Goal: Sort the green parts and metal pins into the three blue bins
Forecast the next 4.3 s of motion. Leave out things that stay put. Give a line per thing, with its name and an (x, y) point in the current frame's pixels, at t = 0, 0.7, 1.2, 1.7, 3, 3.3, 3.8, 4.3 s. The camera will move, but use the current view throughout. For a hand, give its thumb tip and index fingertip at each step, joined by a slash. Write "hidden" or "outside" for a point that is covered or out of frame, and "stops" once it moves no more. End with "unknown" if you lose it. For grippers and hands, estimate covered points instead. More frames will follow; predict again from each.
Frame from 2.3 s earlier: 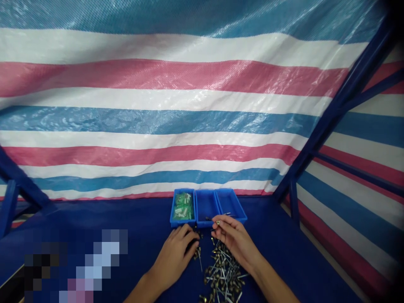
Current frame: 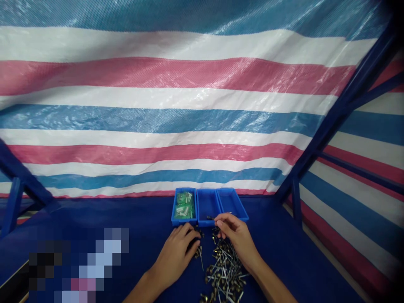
right hand: (217, 220)/(215, 221) (215, 227)/(212, 211) (215, 229)/(210, 210) (215, 229)/(210, 210) (210, 241)/(209, 237) (212, 238)/(212, 242) (214, 238)/(210, 239) (209, 241)/(206, 242)

